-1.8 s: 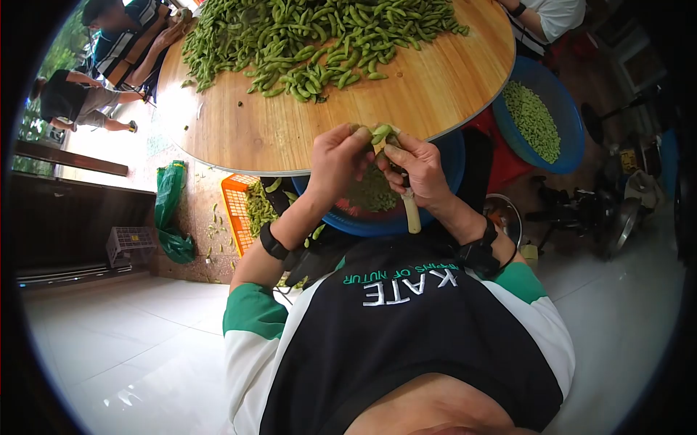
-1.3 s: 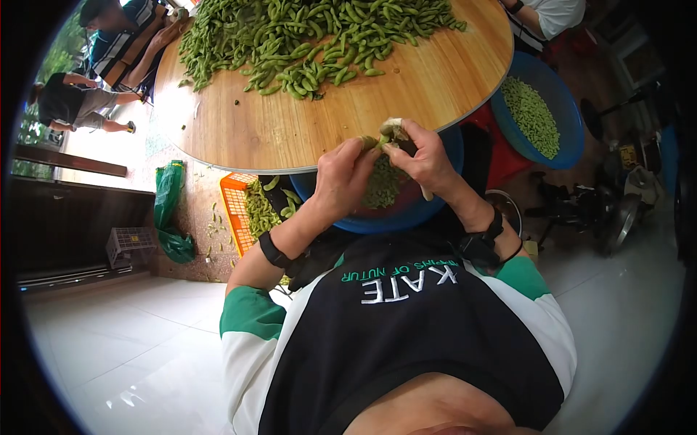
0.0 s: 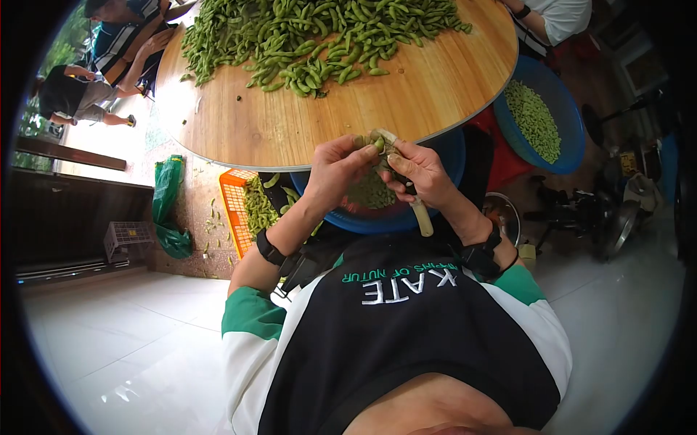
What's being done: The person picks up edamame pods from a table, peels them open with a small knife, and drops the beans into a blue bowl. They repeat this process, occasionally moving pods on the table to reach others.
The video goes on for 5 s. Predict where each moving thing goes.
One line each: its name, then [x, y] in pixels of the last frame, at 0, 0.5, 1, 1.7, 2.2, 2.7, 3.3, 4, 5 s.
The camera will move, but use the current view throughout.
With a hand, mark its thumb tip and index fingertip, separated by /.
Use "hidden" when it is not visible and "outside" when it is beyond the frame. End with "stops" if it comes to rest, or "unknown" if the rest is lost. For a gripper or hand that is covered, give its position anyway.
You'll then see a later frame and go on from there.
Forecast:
small knife with cream handle: [412, 194] [410, 192] [413, 183] [423, 186] [423, 187] [402, 185] [403, 189] [417, 198] [426, 198]
green edamame pod: hidden hidden hidden hidden hidden [337, 116] [370, 130] [380, 140] [392, 152]
left hand: [372, 147]/[375, 153] [371, 145]/[376, 142] [375, 149]/[378, 154] [265, 126]/[261, 122] [236, 111]/[238, 107] [330, 122]/[331, 121] [364, 141]/[363, 134] [372, 155]/[365, 146] [395, 151]/[403, 142]
right hand: [392, 156]/[374, 147] [391, 156]/[374, 143] [391, 159]/[383, 141] [393, 163]/[387, 154] [402, 156]/[390, 152] [387, 145]/[368, 132] [387, 146]/[367, 134] [400, 152]/[382, 142] [403, 163]/[389, 146]

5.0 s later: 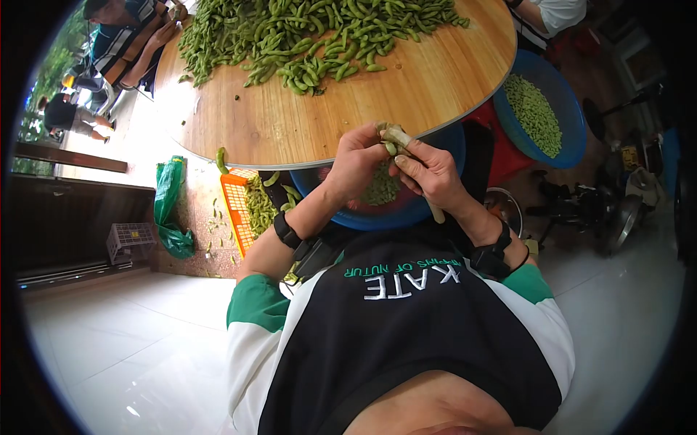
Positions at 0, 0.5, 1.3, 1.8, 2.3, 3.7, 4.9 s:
green edamame pod: hidden hidden hidden hidden [375, 129] [384, 132] [395, 163]
left hand: [393, 146]/[401, 137] [378, 143]/[392, 137] [279, 183]/[277, 175] [293, 93]/[292, 82] [367, 139]/[363, 137] [369, 133]/[377, 140] [398, 183]/[390, 164]
right hand: [401, 159]/[386, 142] [418, 149]/[401, 129] [385, 150]/[393, 141] [387, 172]/[380, 157] [393, 147]/[370, 132] [402, 148]/[383, 139] [409, 160]/[411, 149]

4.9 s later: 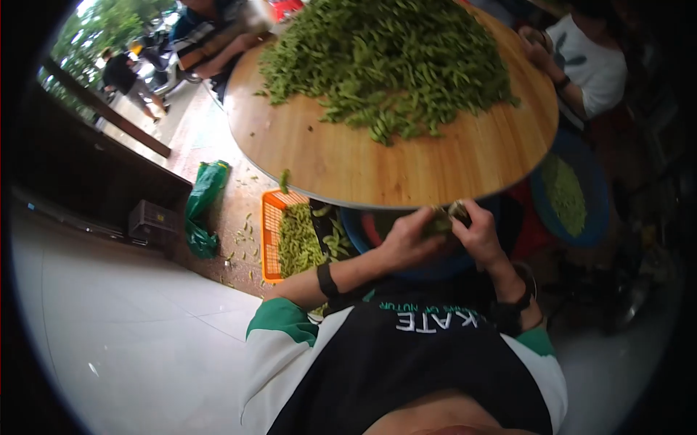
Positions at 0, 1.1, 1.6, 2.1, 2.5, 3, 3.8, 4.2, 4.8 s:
green edamame pod: hidden [418, 169] [432, 190] [440, 194] [434, 195] [435, 199] [439, 220] [443, 228] hidden
left hand: [441, 238]/[438, 221] [407, 173]/[410, 179] [422, 198]/[426, 193] [428, 201]/[428, 199] [424, 211]/[414, 206] [426, 205]/[426, 215] [434, 234]/[435, 227] [431, 235]/[431, 220] [360, 156]/[356, 149]
right hand: [453, 220]/[457, 211] [443, 204]/[429, 186] [448, 207]/[428, 193] [453, 205]/[437, 197] [449, 207]/[435, 199] [440, 213]/[435, 201] [443, 226]/[445, 212] [454, 221]/[455, 213] [431, 228]/[433, 221]

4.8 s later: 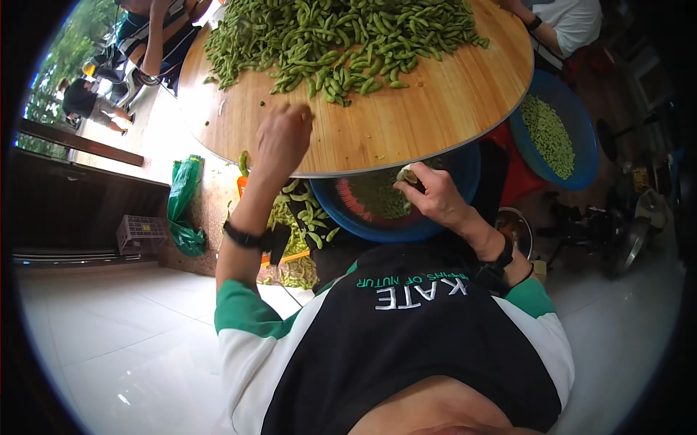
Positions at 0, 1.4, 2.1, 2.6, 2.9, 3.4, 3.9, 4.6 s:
small knife with cream handle: hidden [426, 212] [433, 217] [440, 211] hidden hidden hidden [443, 213]
green edamame pod: hidden [397, 152] [403, 157] [407, 164] [405, 172] [405, 195] [405, 183] hidden
left hand: [312, 122]/[307, 116] [381, 158]/[383, 150] [389, 172]/[394, 158] [396, 172]/[398, 177] [399, 180]/[394, 184] [400, 185]/[398, 185] [399, 200]/[398, 186] [350, 89]/[345, 80]
right hand: [403, 187]/[405, 180] [413, 167]/[393, 154] [422, 166]/[402, 157] [410, 171]/[410, 158] [412, 180]/[414, 159] [412, 194]/[414, 183] [419, 187]/[420, 177] [417, 183]/[409, 176]

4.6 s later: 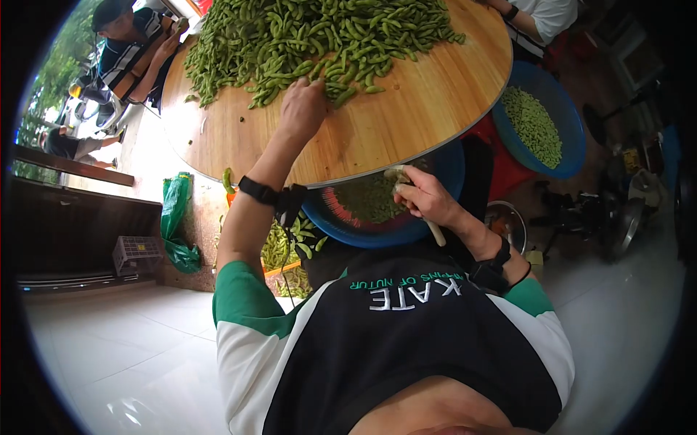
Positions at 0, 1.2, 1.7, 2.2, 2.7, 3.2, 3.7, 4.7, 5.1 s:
small knife with cream handle: [426, 215] [408, 213] [409, 217] stops
green edamame pod: hidden [376, 157] [378, 158] [382, 161] [378, 198] hidden hidden hidden hidden
left hand: [325, 98]/[320, 89] [368, 167]/[368, 165] [370, 172]/[366, 169] [372, 170]/[364, 176] [362, 212]/[355, 210] [349, 111]/[343, 105] [332, 110]/[318, 108] [369, 166]/[367, 166] [363, 169]/[371, 169]
right hand: [398, 188]/[390, 181] [392, 171]/[374, 166] [394, 169]/[377, 161] [384, 175]/[378, 167] [390, 182]/[387, 170] [386, 195]/[385, 181] [393, 187]/[379, 175] [393, 176]/[375, 169] [397, 181]/[377, 172]

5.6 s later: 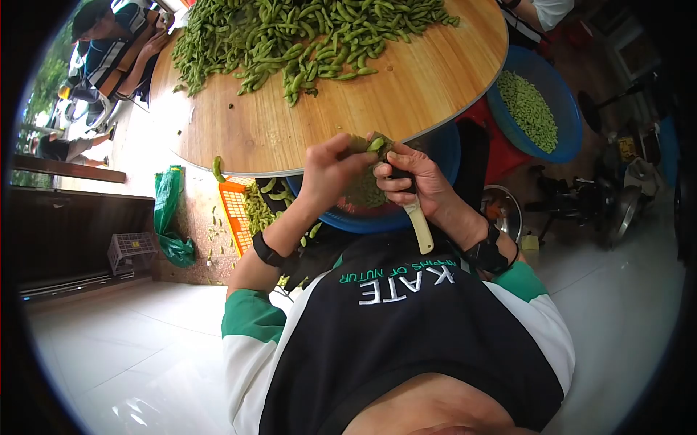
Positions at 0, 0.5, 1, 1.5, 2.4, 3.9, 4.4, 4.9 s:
green edamame pod: [376, 145] [378, 146] [377, 161] hidden hidden hidden hidden hidden
green edamame pod: hidden hidden hidden hidden [310, 88] [372, 136] [369, 131] [377, 144]
left hand: [368, 157]/[361, 155] [374, 156]/[376, 155] [367, 172]/[371, 169] [297, 103]/[291, 101] [313, 92]/[302, 88] [364, 150]/[368, 147] [355, 139]/[355, 147] [368, 161]/[361, 161]
right hand: [394, 154]/[373, 141] [382, 155]/[385, 133] [385, 165]/[386, 149] [376, 174]/[379, 159] [379, 160]/[367, 153] [389, 145]/[368, 136] [384, 147]/[370, 139] [379, 154]/[384, 135]

